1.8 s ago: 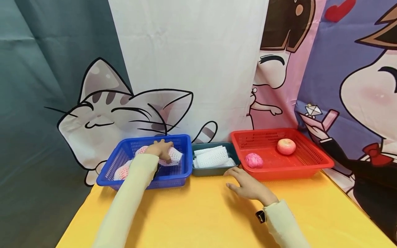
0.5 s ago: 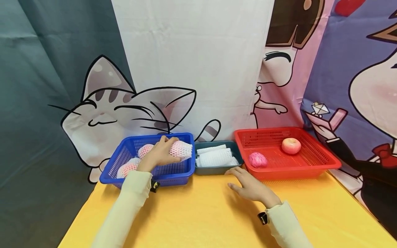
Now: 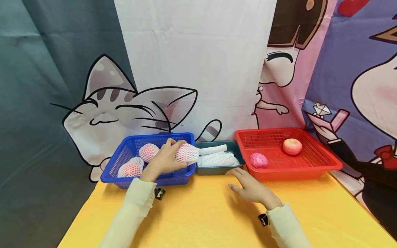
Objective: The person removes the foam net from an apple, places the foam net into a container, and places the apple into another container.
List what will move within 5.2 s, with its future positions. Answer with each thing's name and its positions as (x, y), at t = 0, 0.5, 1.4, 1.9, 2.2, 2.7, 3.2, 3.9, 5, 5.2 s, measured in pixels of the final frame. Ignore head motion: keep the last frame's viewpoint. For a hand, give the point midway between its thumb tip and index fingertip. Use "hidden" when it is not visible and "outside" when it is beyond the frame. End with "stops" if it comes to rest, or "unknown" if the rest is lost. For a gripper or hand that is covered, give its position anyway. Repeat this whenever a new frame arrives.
pink apple: (184, 154) (192, 160) (203, 177) (208, 186) (210, 190) stops
white foam net: (187, 154) (195, 161) (207, 177) (212, 187) (214, 191) stops
left hand: (187, 153) (194, 160) (207, 178) (210, 187) (213, 191) (210, 192) (208, 191) (207, 192) (205, 193) (204, 194)
right hand: (228, 182) (228, 183) (227, 184) (227, 187) (229, 188) (229, 189) (228, 193) (224, 190) (221, 191) (221, 192)

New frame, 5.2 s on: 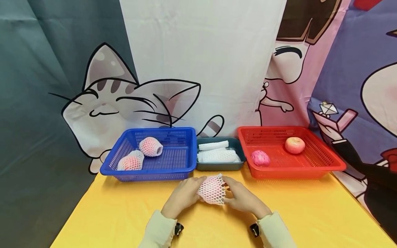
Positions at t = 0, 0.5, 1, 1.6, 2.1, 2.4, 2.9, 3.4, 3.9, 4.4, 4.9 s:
pink apple: (211, 189) (214, 191) (216, 193) (219, 193) (223, 190) (225, 188) (229, 186) (232, 185) (235, 181) (236, 176) (240, 169)
right hand: (222, 189) (221, 191) (221, 192) (219, 194) (221, 191) (222, 188) (225, 187) (226, 185) (229, 182) (232, 175) (237, 168)

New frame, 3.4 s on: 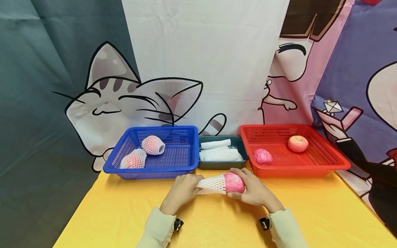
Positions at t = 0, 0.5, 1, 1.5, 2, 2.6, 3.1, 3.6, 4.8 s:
pink apple: (234, 184) (237, 180) (239, 175) (242, 168) (256, 154) (275, 151) (280, 151) stops
white foam net: (212, 185) (211, 183) (211, 184) (214, 185) (215, 184) (218, 178) (221, 172) (225, 159) (227, 142)
left hand: (199, 187) (199, 188) (199, 188) (201, 188) (204, 186) (209, 179) (211, 173) (215, 160) (219, 141)
right hand: (229, 184) (231, 181) (234, 173) (239, 167) (253, 152) (274, 150) (279, 152) stops

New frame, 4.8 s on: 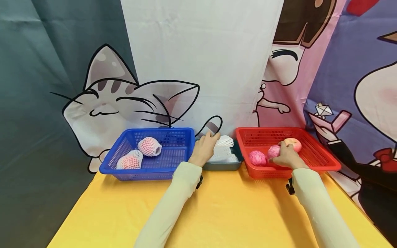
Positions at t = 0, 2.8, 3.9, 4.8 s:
pink apple: (275, 152) (277, 162) hidden (277, 163)
white foam net: (223, 143) (217, 149) (213, 151) (213, 151)
left hand: (214, 142) (215, 158) (212, 156) (198, 148)
right hand: (275, 154) (277, 153) (261, 149) (236, 161)

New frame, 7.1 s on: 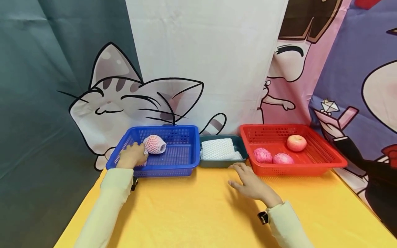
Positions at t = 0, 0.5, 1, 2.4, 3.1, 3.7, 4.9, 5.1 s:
red-pink apple: (135, 158) (137, 158) (138, 157) (139, 154) (146, 147) (168, 147) (210, 184) (210, 186)
white foam net: (139, 156) (142, 156) (143, 156) (143, 152) (149, 145) (172, 144) (214, 181) (215, 182)
left hand: (143, 150) (136, 154) (138, 156) (138, 153) (144, 145) (169, 147) (212, 183) (212, 185)

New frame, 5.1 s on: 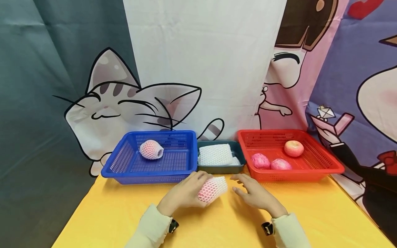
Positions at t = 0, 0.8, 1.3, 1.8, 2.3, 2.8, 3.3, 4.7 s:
left hand: (210, 191) (209, 196) (208, 195) (205, 195) (204, 195) (203, 198) (203, 197) (207, 197)
right hand: (232, 186) (229, 187) (225, 189) (225, 191) (224, 192) (222, 195) (220, 196) (209, 201)

